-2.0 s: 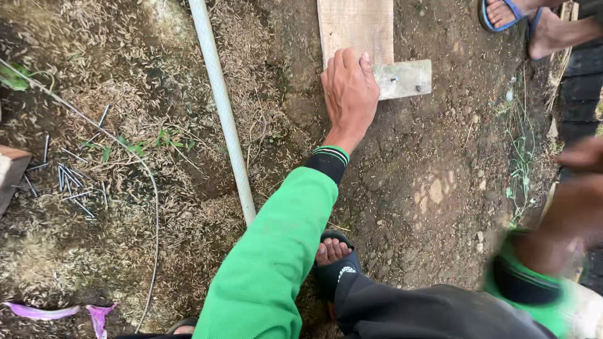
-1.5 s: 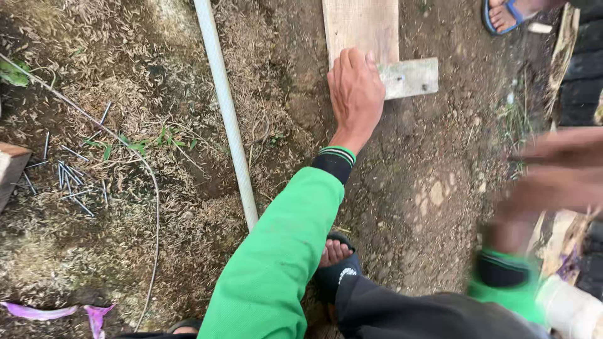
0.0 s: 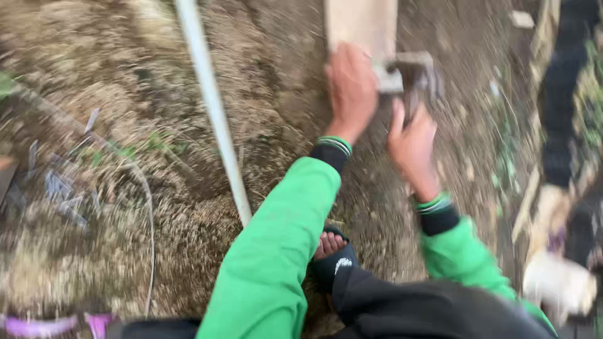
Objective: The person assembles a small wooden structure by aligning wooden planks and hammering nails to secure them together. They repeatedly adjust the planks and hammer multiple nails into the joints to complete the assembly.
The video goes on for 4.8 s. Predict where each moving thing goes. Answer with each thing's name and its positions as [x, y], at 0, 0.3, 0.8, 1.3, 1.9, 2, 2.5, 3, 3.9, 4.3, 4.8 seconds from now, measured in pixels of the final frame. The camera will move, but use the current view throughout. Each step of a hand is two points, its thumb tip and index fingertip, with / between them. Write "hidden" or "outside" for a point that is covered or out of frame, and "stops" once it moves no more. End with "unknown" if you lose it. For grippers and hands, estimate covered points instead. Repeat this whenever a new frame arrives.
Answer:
wooden plank assembly with nailed end blocks: [367, 33] [362, 32] [362, 29] [368, 42] [370, 39] [356, 43] [358, 38] [361, 24] [411, 3] [519, 98] [461, 110]
claw hammer with wooden handle: [416, 81] [423, 81] [438, 82] [455, 83] [442, 86] [497, 65] [547, 67] [436, 75] [379, 193] [475, 221] [475, 221]
left hand: [359, 59]/[351, 58] [360, 55]/[354, 58] [361, 57]/[354, 58] [368, 57]/[360, 61] [364, 62]/[356, 58] [362, 61]/[355, 61] [361, 60]/[351, 56] [361, 51]/[349, 50] [396, 82]/[390, 34] [513, 156]/[474, 99] [478, 172]/[432, 120]
right hand: [403, 104]/[412, 106] [476, 110]/[470, 114] [464, 103]/[459, 112] [415, 110]/[429, 109] [427, 100]/[431, 123] [459, 99]/[447, 117] [447, 109]/[445, 114] [421, 76]/[423, 89] [370, 199]/[363, 206] [524, 179]/[474, 124] [477, 127]/[429, 96]

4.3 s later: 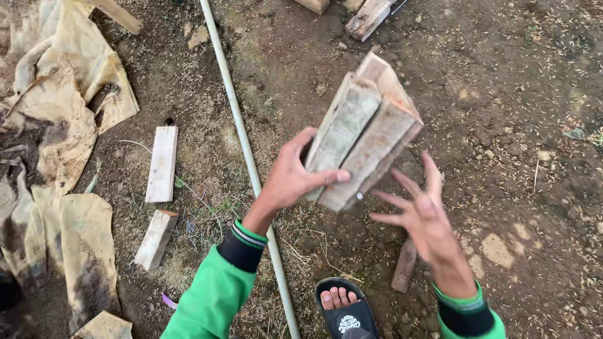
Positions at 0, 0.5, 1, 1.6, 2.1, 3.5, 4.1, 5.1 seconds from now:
wooden plank assembly with nailed end blocks: [365, 130] [356, 148] [329, 124] [327, 125] [322, 121] [325, 124] [328, 130] [323, 132]
claw hammer with wooden handle: [408, 256] [408, 256] [388, 229] [373, 182] [367, 174] [351, 169] [408, 168] [372, 181]
left hand: [349, 178]/[335, 140] [343, 196]/[326, 160] [331, 183]/[326, 153] [335, 188]/[321, 160] [327, 174]/[319, 151] [334, 177]/[320, 147] [321, 138]/[318, 149] [313, 136]/[311, 144]
right hand: [428, 203]/[421, 155] [378, 158]/[361, 141] [375, 243]/[402, 235] [372, 201]/[391, 185] [367, 193]/[381, 193] [355, 183]/[370, 185] [392, 168]/[411, 173] [375, 200]/[381, 206]

